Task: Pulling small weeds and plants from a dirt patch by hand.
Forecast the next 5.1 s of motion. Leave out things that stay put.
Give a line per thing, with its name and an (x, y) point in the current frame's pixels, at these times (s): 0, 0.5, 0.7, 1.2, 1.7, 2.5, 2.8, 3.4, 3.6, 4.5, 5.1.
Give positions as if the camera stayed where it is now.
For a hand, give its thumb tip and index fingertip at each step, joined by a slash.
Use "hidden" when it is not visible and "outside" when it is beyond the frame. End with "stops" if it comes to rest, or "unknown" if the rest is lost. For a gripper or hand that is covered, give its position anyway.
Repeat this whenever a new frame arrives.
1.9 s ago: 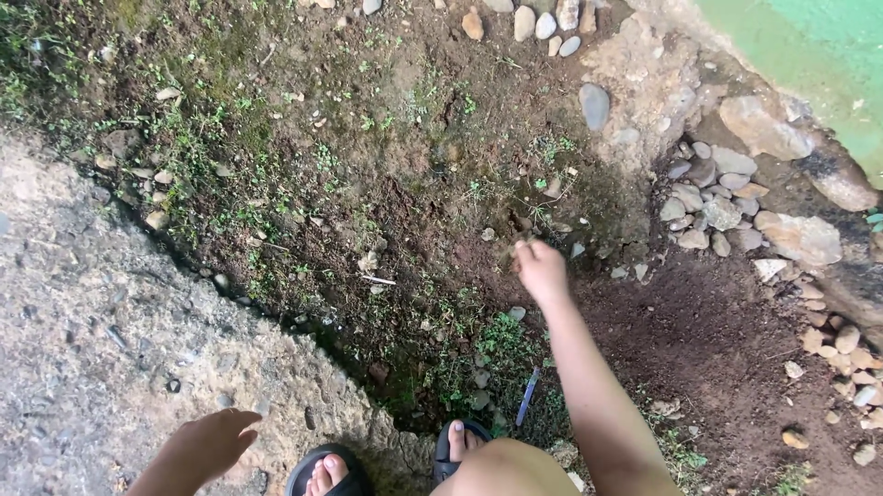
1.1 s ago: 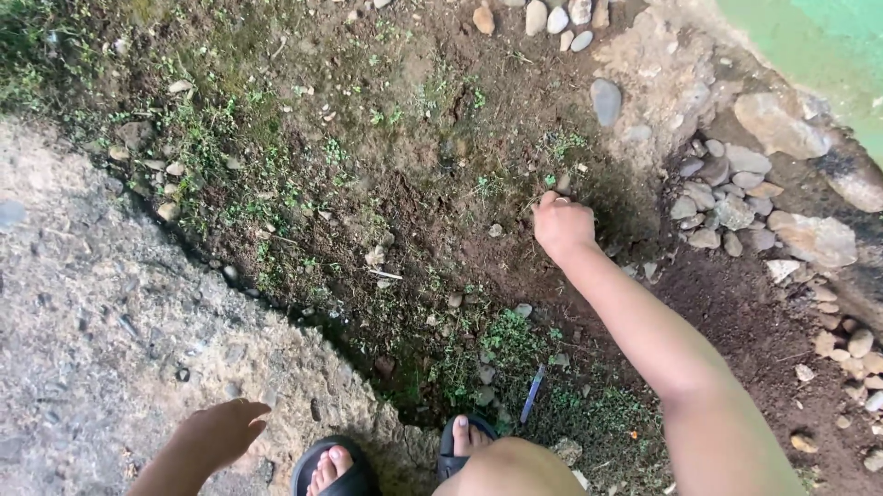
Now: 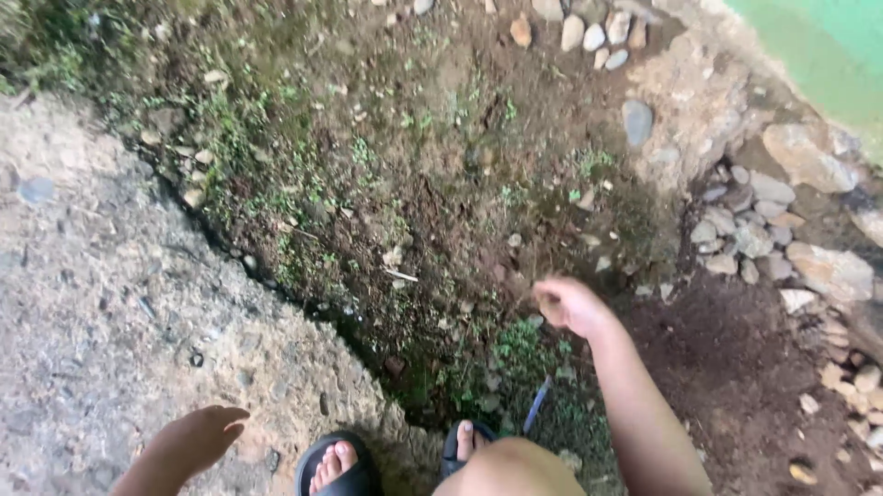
small bunch of weeds with soil: (538, 295) (516, 203) (502, 198) (497, 224) (506, 199) (492, 297) hidden hidden hidden hidden hidden
left hand: (238, 434)/(245, 422) (238, 439)/(246, 428) (239, 444)/(244, 433) (243, 441)/(249, 431) (242, 443)/(249, 432) (279, 420)/(285, 410) (309, 408)/(312, 398) (324, 386)/(326, 375) (344, 365)/(345, 358) (374, 336)/(374, 336) (339, 308)/(341, 312)
right hand: (541, 290)/(540, 303) (509, 211)/(525, 214) (510, 205)/(517, 193) (501, 228)/(511, 237) (510, 205)/(518, 204) (495, 304)/(504, 310) (448, 295)/(461, 295) (492, 184)/(497, 198) (543, 214)/(550, 229) (465, 262)/(470, 271) (381, 292)/(383, 289)

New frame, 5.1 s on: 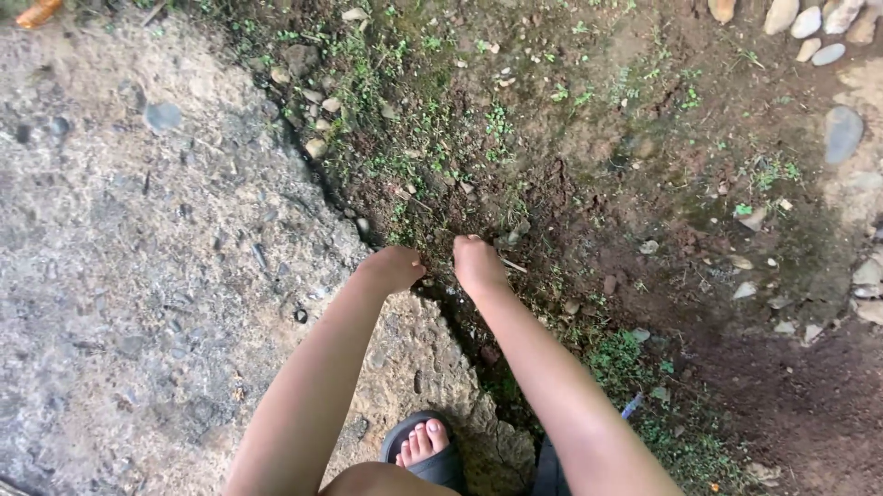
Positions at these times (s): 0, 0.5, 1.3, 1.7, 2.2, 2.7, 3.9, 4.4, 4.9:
left hand: (420, 266)/(416, 267) (407, 262)/(405, 265) (395, 260)/(392, 254) (405, 286)/(372, 237) (405, 296)/(370, 242) stops
right hand: (459, 253)/(460, 250) (441, 237)/(434, 213) (555, 281)/(555, 287) (574, 267)/(571, 263) (558, 235)/(560, 240) (515, 138)/(537, 130) (604, 106)/(611, 107) (588, 104)/(595, 105) (417, 43)/(413, 48)

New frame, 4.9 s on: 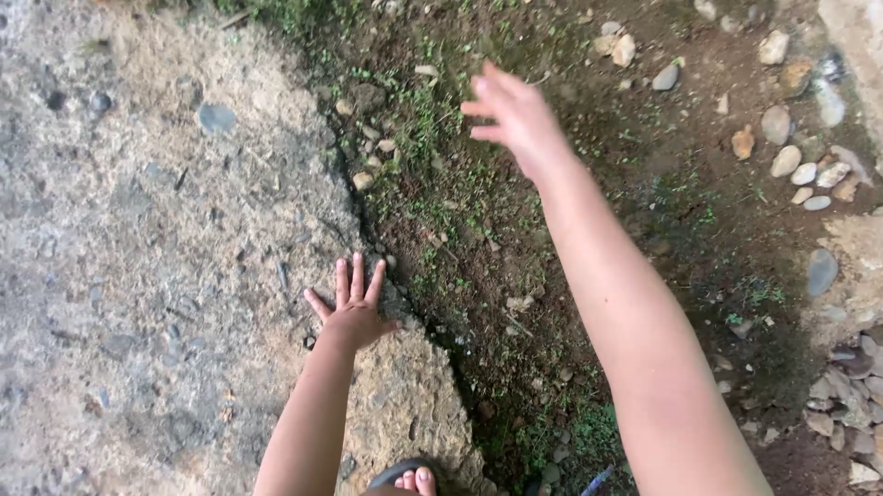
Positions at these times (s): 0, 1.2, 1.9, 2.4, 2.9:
left hand: (398, 321)/(379, 262) (394, 316)/(378, 255) (397, 313)/(380, 252) (396, 313)/(378, 250) (420, 388)/(423, 361)
right hand: (480, 93)/(471, 95) (522, 237)/(531, 224) (546, 244)/(550, 249) (516, 172)/(546, 109) (646, 447)/(645, 443)

